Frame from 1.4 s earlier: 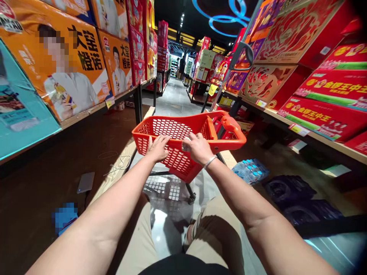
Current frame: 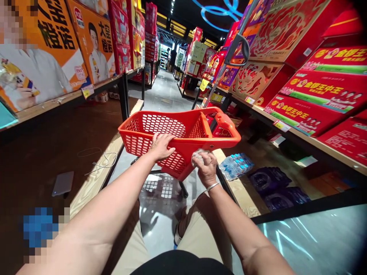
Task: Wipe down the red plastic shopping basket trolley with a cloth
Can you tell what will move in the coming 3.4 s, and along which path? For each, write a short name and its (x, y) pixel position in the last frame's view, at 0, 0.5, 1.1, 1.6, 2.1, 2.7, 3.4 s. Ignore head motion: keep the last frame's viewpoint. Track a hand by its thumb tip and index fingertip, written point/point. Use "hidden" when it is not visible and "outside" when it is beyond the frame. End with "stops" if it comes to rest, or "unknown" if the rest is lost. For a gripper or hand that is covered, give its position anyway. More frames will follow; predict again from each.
red plastic shopping trolley: (175, 141) (176, 140) (175, 142) (175, 142) (179, 139) (185, 137) (187, 137)
white cleaning cloth: (199, 157) (218, 143) (221, 138) (193, 144) (227, 146) (228, 148) (234, 143)
left hand: (174, 148)/(175, 138) (173, 148)/(176, 138) (174, 151)/(178, 140) (173, 144)/(176, 141) (190, 143)/(192, 136) (195, 144)/(199, 138) (180, 139)/(179, 141)
right hand: (199, 161)/(193, 159) (214, 148)/(209, 144) (223, 146)/(217, 133) (198, 149)/(190, 143) (229, 151)/(223, 138) (225, 154)/(221, 149) (230, 147)/(232, 139)

